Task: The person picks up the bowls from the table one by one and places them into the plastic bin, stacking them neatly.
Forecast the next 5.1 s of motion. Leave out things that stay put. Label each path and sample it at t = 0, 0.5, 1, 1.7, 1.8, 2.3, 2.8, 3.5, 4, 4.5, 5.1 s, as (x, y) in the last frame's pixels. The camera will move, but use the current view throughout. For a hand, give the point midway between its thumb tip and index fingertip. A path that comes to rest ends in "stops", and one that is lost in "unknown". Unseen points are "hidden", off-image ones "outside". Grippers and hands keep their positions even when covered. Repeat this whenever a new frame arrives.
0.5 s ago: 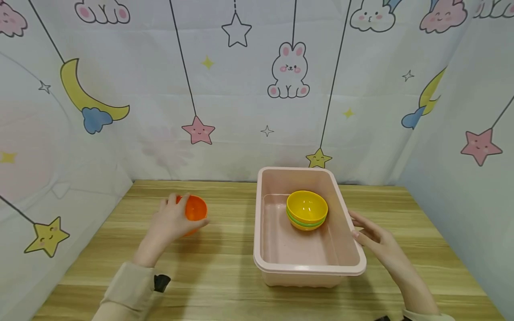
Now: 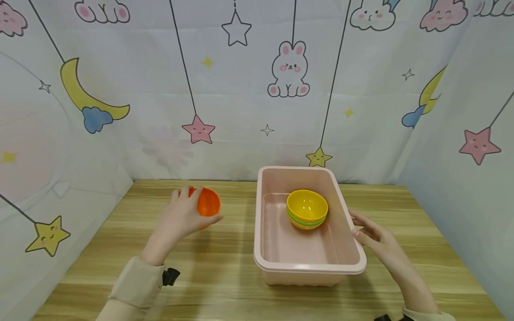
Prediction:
orange plastic bowl: (202, 207) (211, 202) (221, 196) (238, 190) (244, 189) (265, 186) (282, 185) (300, 185) (307, 184) (310, 184) (311, 186)
left hand: (208, 201) (219, 196) (228, 192) (246, 185) (250, 185) (272, 184) (288, 184) (307, 182) (313, 180) (315, 181) (316, 184)

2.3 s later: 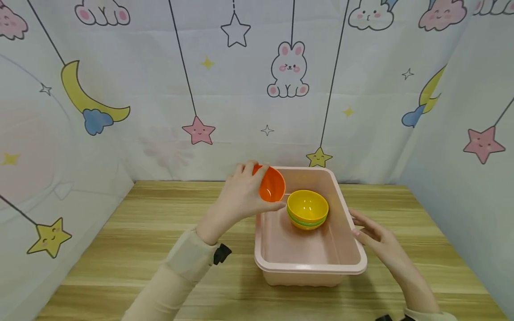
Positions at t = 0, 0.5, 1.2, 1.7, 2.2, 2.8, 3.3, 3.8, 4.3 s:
orange plastic bowl: (265, 186) (282, 186) (300, 185) (306, 184) (310, 184) (311, 186) (312, 190) (311, 196) (312, 200)
left hand: (272, 184) (288, 184) (306, 182) (313, 180) (315, 181) (316, 184) (317, 186) (317, 190) (318, 194)

